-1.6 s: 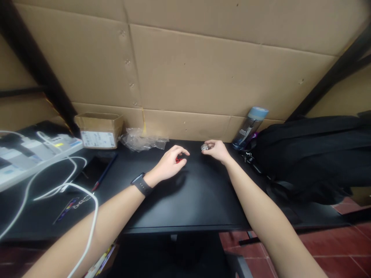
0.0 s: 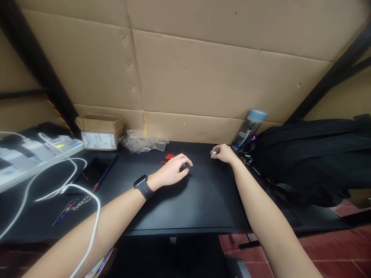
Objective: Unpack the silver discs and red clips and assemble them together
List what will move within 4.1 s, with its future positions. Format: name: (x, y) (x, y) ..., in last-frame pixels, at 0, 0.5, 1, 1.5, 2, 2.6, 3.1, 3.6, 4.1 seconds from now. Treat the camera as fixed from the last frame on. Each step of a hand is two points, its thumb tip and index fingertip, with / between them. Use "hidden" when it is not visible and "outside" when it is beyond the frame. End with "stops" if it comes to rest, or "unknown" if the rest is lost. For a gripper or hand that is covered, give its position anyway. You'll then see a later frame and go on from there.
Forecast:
left hand: (188, 170)/(192, 168) (189, 174)/(194, 172) (189, 175)/(195, 173) (189, 175)/(195, 173) (189, 176)/(194, 175) (179, 161)/(181, 153) (177, 172)/(172, 148) unknown
right hand: (212, 157)/(212, 150) (212, 157)/(212, 150) (212, 157)/(212, 149) (213, 154)/(213, 152) (211, 154)/(212, 152) (200, 155)/(199, 148) (183, 173)/(185, 154) stops

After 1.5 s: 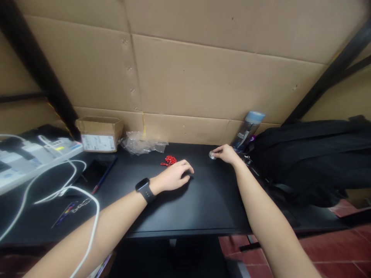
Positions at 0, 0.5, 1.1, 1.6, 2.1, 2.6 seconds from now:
left hand: (189, 176)/(194, 174) (188, 178)/(193, 176) (179, 162)/(180, 154) (177, 173)/(172, 150) unknown
right hand: (212, 155)/(212, 153) (211, 155)/(211, 153) (200, 156)/(199, 150) (183, 174)/(185, 155) stops

